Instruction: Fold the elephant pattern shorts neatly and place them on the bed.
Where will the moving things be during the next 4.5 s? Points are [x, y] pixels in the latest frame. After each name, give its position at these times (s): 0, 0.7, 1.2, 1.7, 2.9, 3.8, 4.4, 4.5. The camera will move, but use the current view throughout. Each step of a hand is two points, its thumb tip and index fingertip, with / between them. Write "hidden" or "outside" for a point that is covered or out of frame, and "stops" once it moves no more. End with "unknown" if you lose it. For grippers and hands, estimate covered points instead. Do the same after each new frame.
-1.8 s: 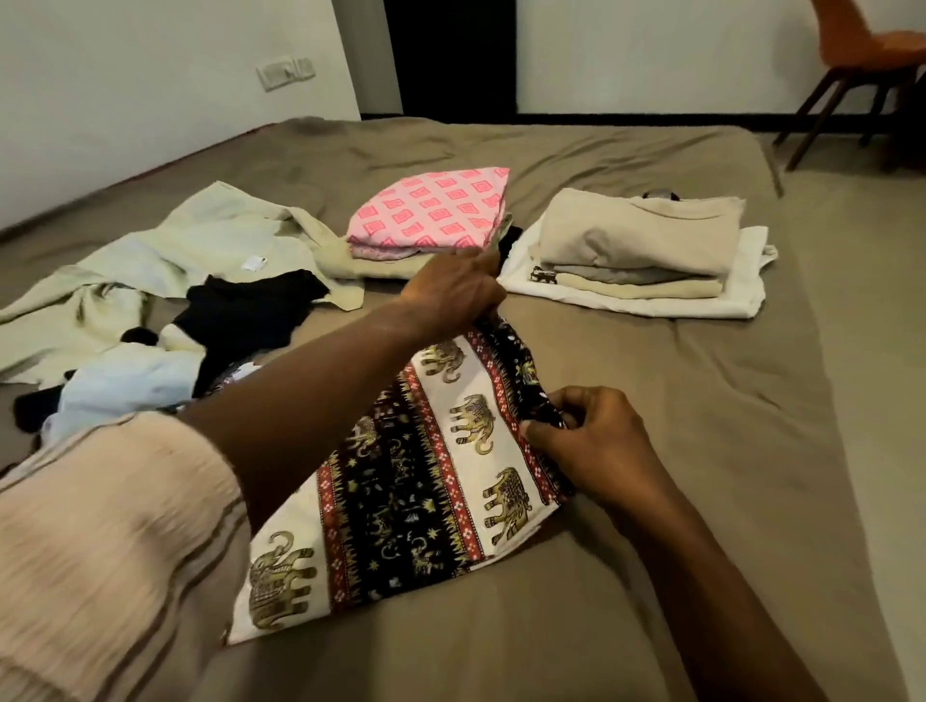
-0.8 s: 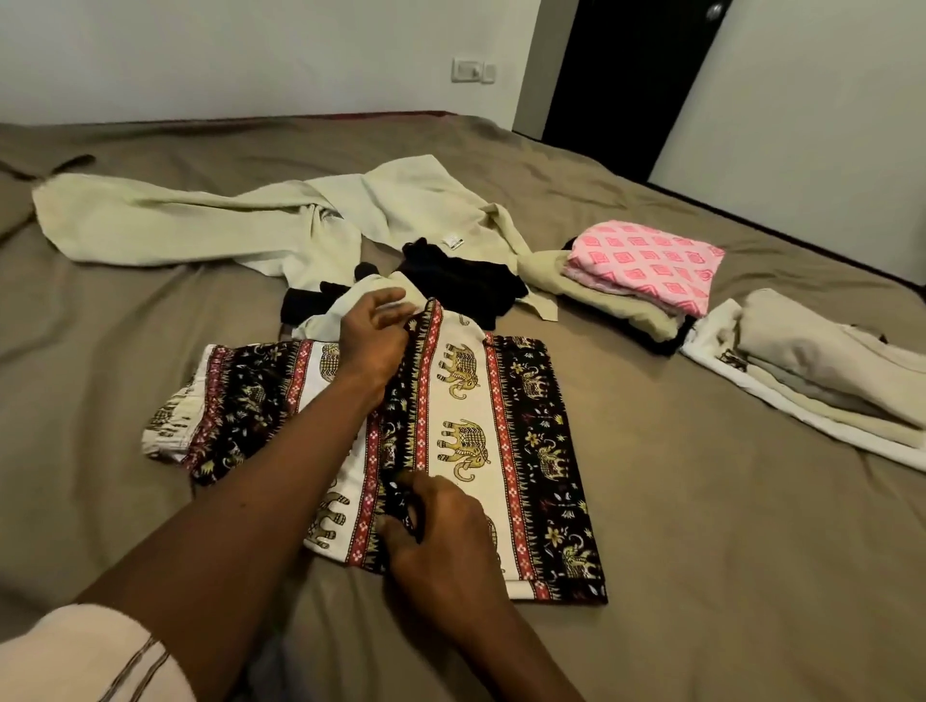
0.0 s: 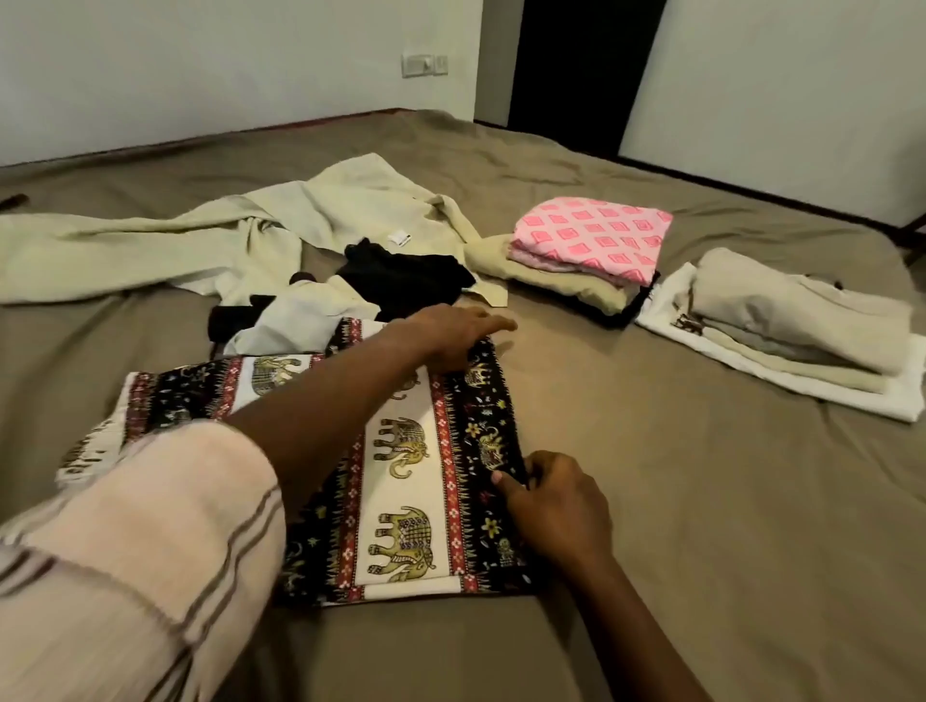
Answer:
elephant pattern shorts: [362, 463] [645, 450] [588, 433] [551, 478] [548, 492] [577, 455] [578, 513] [577, 515]
left hand: [462, 359]/[513, 322] [707, 269]/[717, 264] [478, 323]/[484, 314] [440, 398]/[440, 365] [444, 367]/[439, 355] [638, 545]/[630, 525] [626, 461]/[646, 434] [631, 454]/[636, 438]
right hand: [493, 467]/[516, 486] [865, 452]/[873, 451] [547, 482]/[560, 455] [434, 440]/[440, 452] [510, 342]/[516, 345] [710, 575]/[689, 566] [706, 604]/[710, 608] [708, 609]/[715, 616]

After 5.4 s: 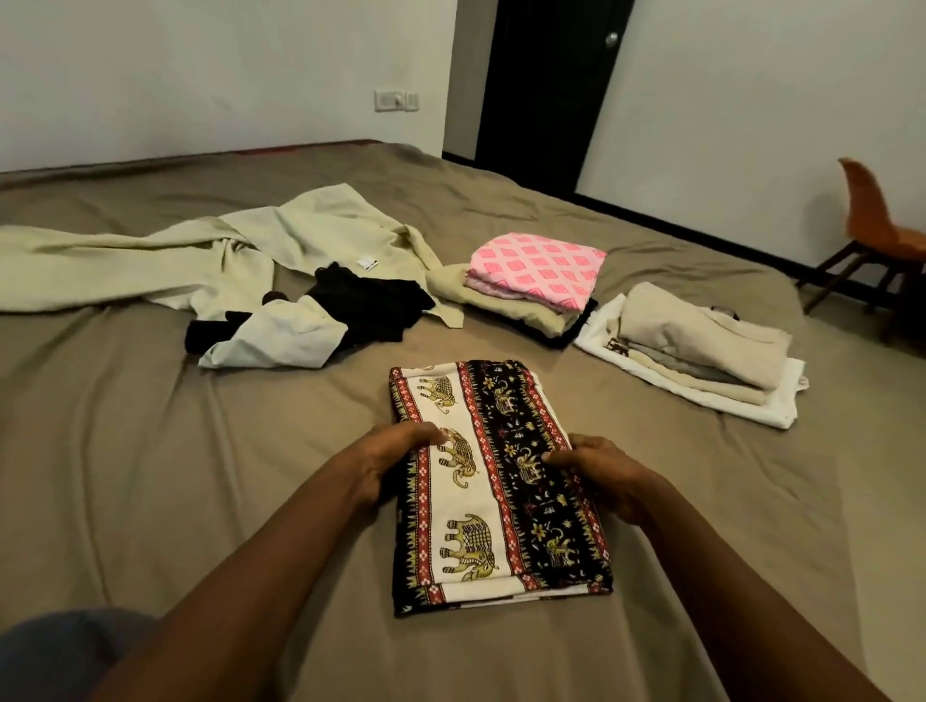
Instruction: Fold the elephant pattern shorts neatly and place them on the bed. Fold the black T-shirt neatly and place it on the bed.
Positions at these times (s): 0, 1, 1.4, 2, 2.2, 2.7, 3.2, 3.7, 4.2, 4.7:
elephant pattern shorts: [492, 478] [544, 225] [531, 254] [524, 264] stops
black T-shirt: [364, 306] [364, 306] [364, 306] [367, 297] [375, 299] [437, 332] [474, 411] [535, 413] [725, 415] outside
pale green trousers: [231, 249] [231, 249] [231, 249] [221, 246] [206, 231] [103, 169] hidden hidden hidden hidden
left hand: [450, 451]/[446, 448] [535, 227]/[519, 236] [514, 283]/[501, 271] [298, 359]/[255, 318] [276, 341]/[255, 315] [320, 365]/[276, 311] [412, 470]/[430, 443] [628, 319]/[622, 283] [900, 23]/outside outside
right hand: [546, 463]/[544, 456] [592, 187]/[604, 171] [538, 275]/[550, 261] [315, 341]/[313, 327] [321, 326]/[324, 313] [432, 273]/[427, 284] [590, 259]/[552, 282] [748, 254]/[736, 211] outside outside

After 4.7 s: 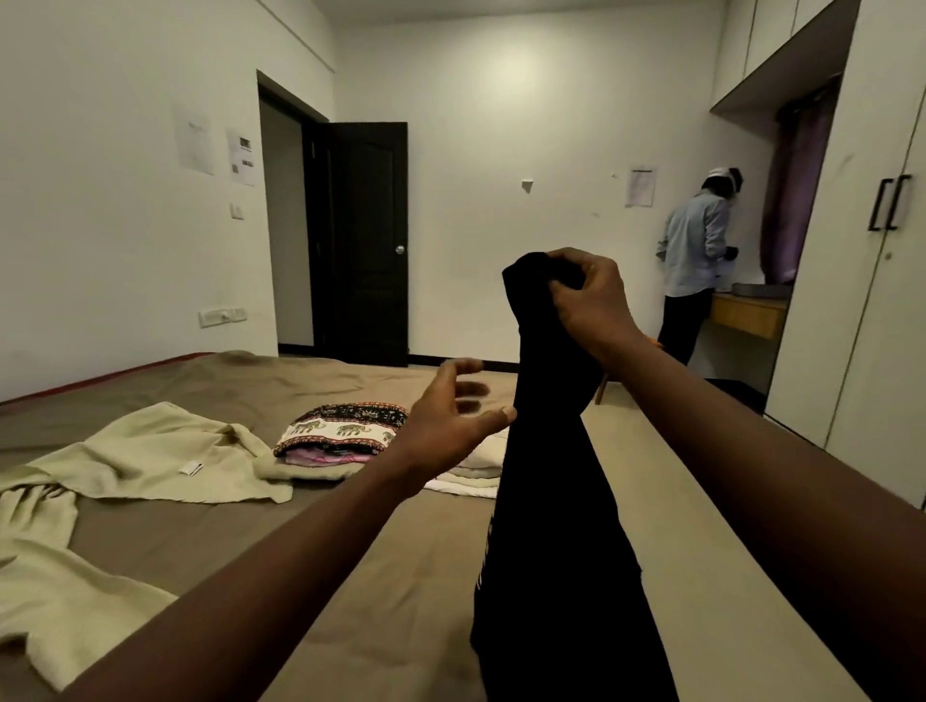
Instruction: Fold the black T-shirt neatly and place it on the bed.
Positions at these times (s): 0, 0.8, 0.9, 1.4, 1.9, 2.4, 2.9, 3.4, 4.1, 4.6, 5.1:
black T-shirt: [557, 507] [549, 517] [535, 519] [452, 517] [583, 478] [342, 593] [292, 672] [321, 653] [362, 676] [359, 656] [360, 697]
left hand: [507, 412]/[490, 374] [514, 423]/[521, 405] [479, 417]/[494, 406] [427, 409]/[427, 418] [466, 380]/[450, 415] [150, 507]/[171, 527] [90, 602]/[86, 611] [75, 597]/[87, 586] [109, 662]/[89, 672] [144, 621]/[139, 608] [328, 537]/[316, 535]
right hand: [545, 279]/[532, 262] [499, 309]/[506, 312] [505, 313]/[517, 314] [585, 269]/[594, 276] [774, 216]/[790, 226] [401, 352]/[408, 362] [341, 469]/[359, 470] [373, 452]/[371, 454] [270, 608]/[269, 588] [131, 699]/[133, 665] [376, 468]/[413, 488]

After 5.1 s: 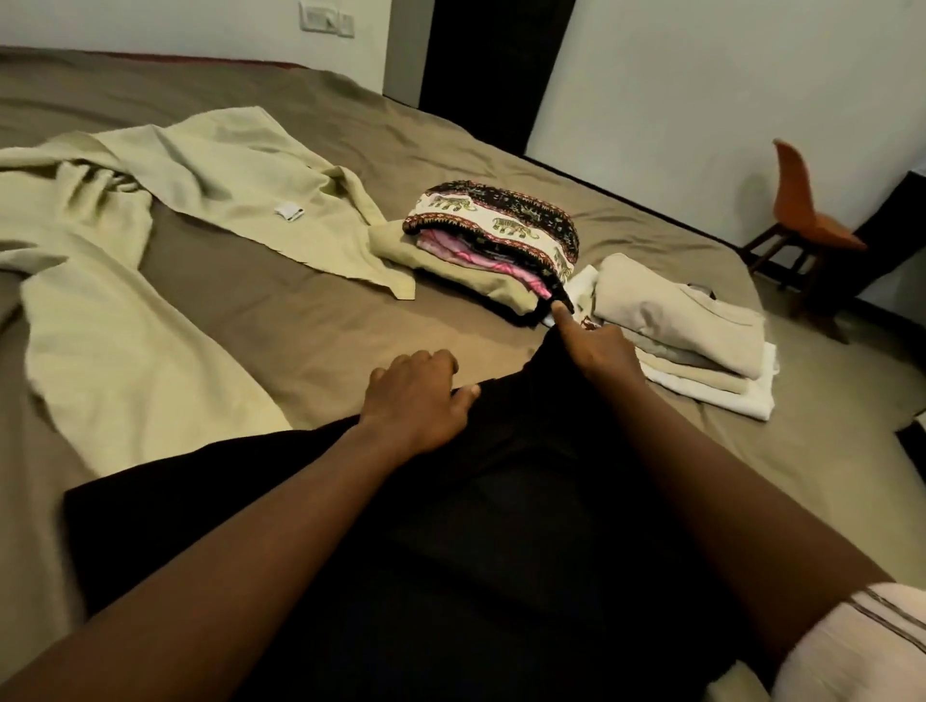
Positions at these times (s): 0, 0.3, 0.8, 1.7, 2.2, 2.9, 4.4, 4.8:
black T-shirt: [463, 557] [492, 539] [515, 546] [535, 552] [540, 562] [518, 557] [520, 541] [501, 555]
left hand: [479, 383]/[454, 368] [500, 361]/[476, 364] [503, 359]/[476, 377] [595, 455]/[570, 393] [575, 469]/[582, 436] [522, 394]/[512, 380] [340, 407]/[312, 369] [325, 435]/[315, 381]
right hand: [555, 303]/[584, 344] [573, 329]/[581, 343] [559, 372]/[581, 394] [615, 405]/[611, 374] [627, 440]/[619, 418] [621, 375]/[618, 365] [353, 490]/[381, 415] [393, 507]/[404, 453]

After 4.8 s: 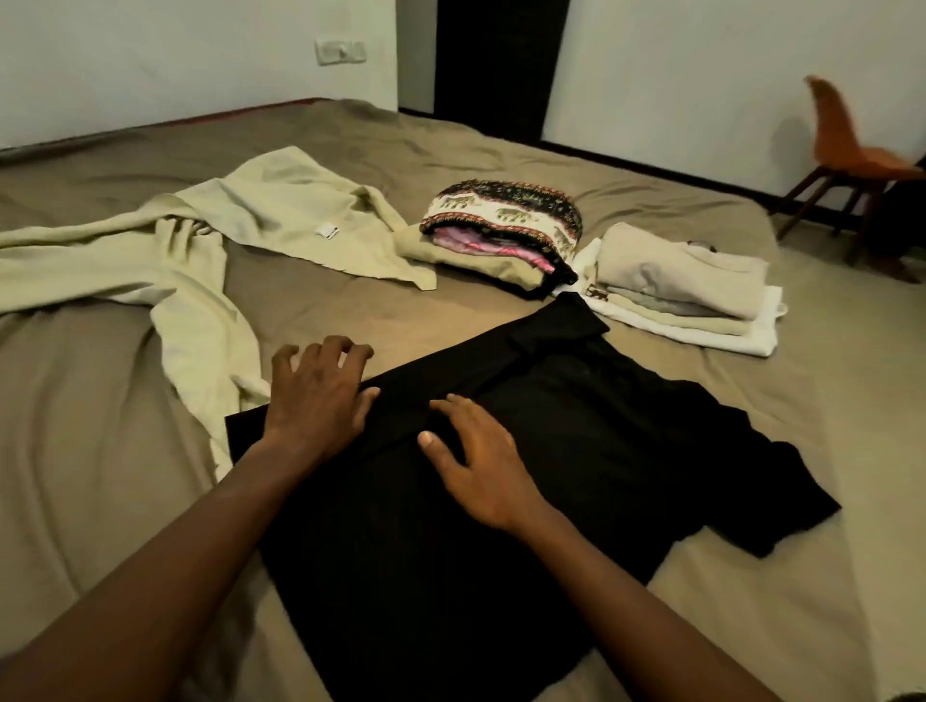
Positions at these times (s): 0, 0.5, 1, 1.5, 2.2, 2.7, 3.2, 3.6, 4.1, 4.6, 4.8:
black T-shirt: [514, 470] [519, 463] [485, 475] [500, 484] [511, 507] [511, 497] [512, 504] [515, 523] [520, 530] [510, 540] [507, 541]
left hand: [372, 393]/[361, 354] [475, 400]/[467, 366] [401, 417]/[413, 372] [418, 483]/[422, 466] [495, 473]/[477, 464] outside/[543, 634] outside/[528, 636] outside [302, 591]/[333, 556] [290, 586]/[286, 588] [297, 595]/[291, 596]
right hand: [424, 433]/[431, 400] [598, 331]/[605, 348] [550, 320]/[573, 316] [575, 355]/[599, 354] [588, 488]/[592, 440] [646, 501]/[677, 477] [691, 521]/[736, 490] [713, 503]/[715, 479] [333, 700]/[387, 661] outside/[344, 690] outside

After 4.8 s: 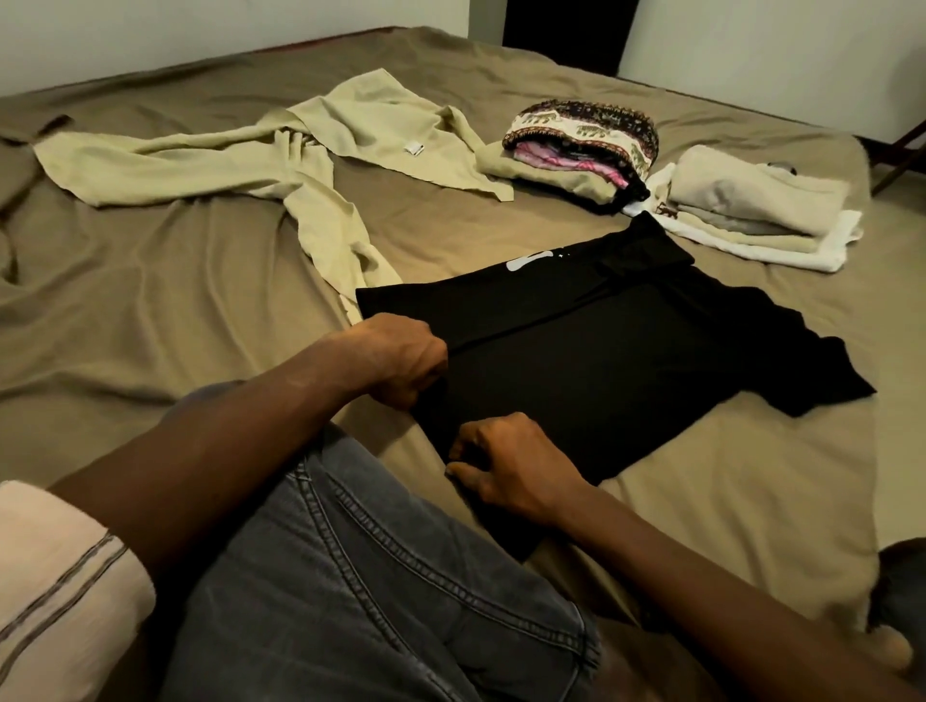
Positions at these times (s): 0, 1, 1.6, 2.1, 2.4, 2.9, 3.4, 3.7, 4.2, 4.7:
black T-shirt: [579, 362] [565, 329] [518, 335] [547, 317] [543, 324] [594, 323] [594, 308] [589, 308] [583, 310] [594, 312]
left hand: [416, 393]/[416, 386] [558, 409]/[557, 401] [450, 338]/[468, 329] [536, 315]/[533, 303] [568, 323]/[558, 303] [716, 278]/[703, 236] [672, 211]/[651, 214] [676, 250]/[630, 235] [658, 250]/[619, 247] [673, 223]/[656, 220]
right hand: [448, 467]/[452, 462] [729, 304]/[743, 292] [612, 280]/[648, 267] [599, 297]/[604, 285] [692, 285]/[728, 263] [757, 277]/[742, 265] [738, 277]/[748, 256] [669, 289]/[698, 262] [662, 295]/[700, 260] [653, 279]/[697, 244]

